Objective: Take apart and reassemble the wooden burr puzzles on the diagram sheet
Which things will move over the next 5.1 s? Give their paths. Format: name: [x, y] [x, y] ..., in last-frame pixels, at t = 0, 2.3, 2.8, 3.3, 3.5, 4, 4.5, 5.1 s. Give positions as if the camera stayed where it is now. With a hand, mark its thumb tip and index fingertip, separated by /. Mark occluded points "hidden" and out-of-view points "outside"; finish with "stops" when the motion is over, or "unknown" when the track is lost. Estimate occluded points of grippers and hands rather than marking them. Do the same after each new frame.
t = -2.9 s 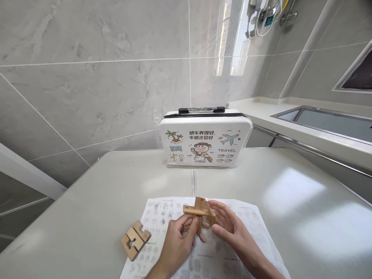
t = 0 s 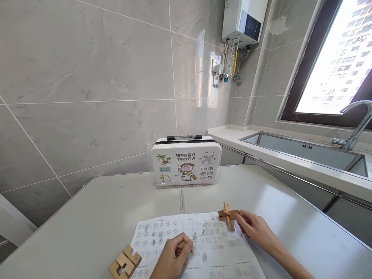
light wooden burr puzzle: [125, 264] hidden [199, 250] [185, 253] [186, 247] [183, 229] [184, 230] [185, 232]
light notched wooden piece: hidden hidden hidden [206, 259] [205, 261] [202, 226] [188, 229] [185, 233]

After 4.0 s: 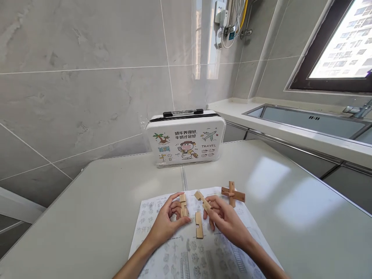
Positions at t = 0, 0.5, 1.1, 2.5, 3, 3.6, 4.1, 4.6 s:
light notched wooden piece: [202, 200] [188, 204] [186, 207] hidden hidden hidden hidden hidden
light notched wooden piece: [199, 225] [199, 225] [199, 225] [199, 216] [194, 206] hidden hidden hidden
left hand: [191, 218]/[184, 194] [192, 220]/[185, 199] [194, 226]/[186, 201] [189, 213]/[179, 195] [192, 217]/[181, 197] [196, 222]/[187, 200] [196, 224]/[188, 202] [197, 227]/[190, 205]
right hand: [204, 207]/[202, 206] [193, 205]/[191, 203] [193, 210]/[190, 207] [198, 207]/[194, 207] [195, 210]/[194, 206] [194, 213]/[191, 210] [193, 213]/[190, 211] [192, 216]/[190, 214]

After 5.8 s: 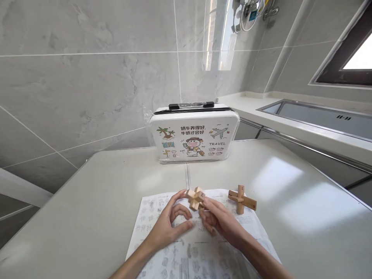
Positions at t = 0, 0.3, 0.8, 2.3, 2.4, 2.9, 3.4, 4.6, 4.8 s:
light wooden burr puzzle: [196, 198] [213, 185] [219, 186] [223, 187] stops
left hand: [193, 223]/[187, 192] [193, 217]/[190, 198] [192, 217]/[192, 205] [194, 214]/[193, 225] [194, 213]/[193, 224] [196, 217]/[191, 226] stops
right hand: [202, 198]/[201, 212] [213, 188]/[208, 195] [218, 187]/[216, 189] [196, 207]/[197, 214] stops

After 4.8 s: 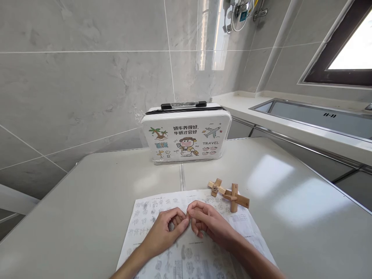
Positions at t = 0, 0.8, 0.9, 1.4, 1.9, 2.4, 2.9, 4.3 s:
dark wooden cross burr puzzle: [235, 198] [235, 198] [235, 198] [235, 198] [235, 198] [237, 197] [239, 197] [182, 218]
left hand: [190, 218]/[186, 229] [190, 218]/[186, 229] [190, 218]/[186, 229] [189, 219]/[186, 228] [190, 219]/[187, 229] [190, 219]/[187, 229] [190, 218]/[188, 229] [192, 242]/[185, 197]
right hand: [188, 210]/[190, 216] [189, 209]/[190, 215] [189, 209]/[190, 215] [196, 199]/[195, 211] [213, 188]/[215, 213] [226, 187]/[227, 206] [218, 192]/[217, 206] [192, 214]/[188, 212]

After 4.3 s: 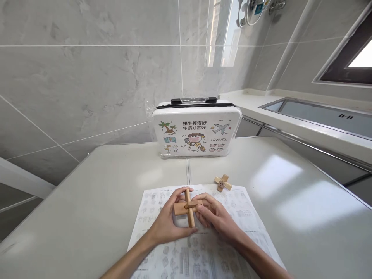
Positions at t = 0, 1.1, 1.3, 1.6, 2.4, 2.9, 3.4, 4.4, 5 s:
dark wooden cross burr puzzle: [188, 208] [189, 209] [189, 209] [189, 206] [188, 208] [187, 210] [190, 210] [181, 193] [184, 198]
dark C-slotted wooden piece: hidden hidden hidden hidden hidden hidden hidden [196, 205] [198, 197]
dark slotted wooden piece: hidden hidden hidden hidden hidden hidden hidden [182, 197] [186, 213]
left hand: [197, 231]/[191, 190] [195, 229]/[187, 192] [195, 229]/[187, 191] [194, 221]/[187, 191] [192, 226]/[186, 191] [187, 225]/[187, 191] [191, 217]/[189, 193] [188, 207]/[176, 181] [190, 218]/[185, 186]
right hand: [198, 205]/[193, 204] [199, 205]/[193, 203] [198, 205]/[193, 204] [201, 204]/[195, 197] [199, 208]/[195, 208] [198, 214]/[196, 212] [193, 232]/[195, 190] [196, 215]/[193, 192] [197, 211]/[194, 212]

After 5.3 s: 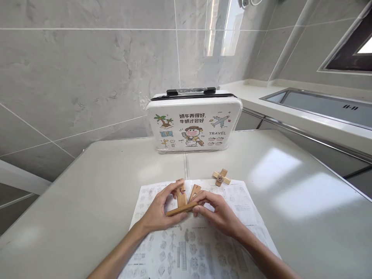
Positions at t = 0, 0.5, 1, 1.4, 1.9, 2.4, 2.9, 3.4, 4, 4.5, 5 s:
dark wooden cross burr puzzle: [181, 193] [172, 195] [178, 200] [180, 198] [174, 194] [163, 192] [154, 192] stops
light wooden burr puzzle: [221, 177] [221, 177] [221, 177] [221, 177] [221, 177] [221, 177] [221, 177] [221, 176] [191, 205] [191, 205] [189, 198]
dark slotted wooden piece: [182, 209] [187, 216] [204, 204] [198, 202] [186, 196] [175, 191] [164, 186] stops
left hand: [186, 215]/[184, 184] [174, 184]/[177, 182] [179, 192]/[184, 189] [182, 197]/[182, 184] [180, 196]/[180, 184] [166, 195]/[172, 182] [184, 212]/[198, 212] [186, 209]/[195, 207] [192, 218]/[199, 198] [198, 223]/[194, 193] [194, 211]/[187, 187]
right hand: [193, 205]/[192, 208] [195, 201]/[192, 203] [207, 189]/[206, 191] [202, 193]/[200, 192] [199, 199]/[192, 195] [200, 193]/[197, 194] [210, 176]/[204, 185] [213, 178]/[211, 188] [189, 218]/[195, 238] [197, 211]/[196, 214] [194, 212]/[189, 194]

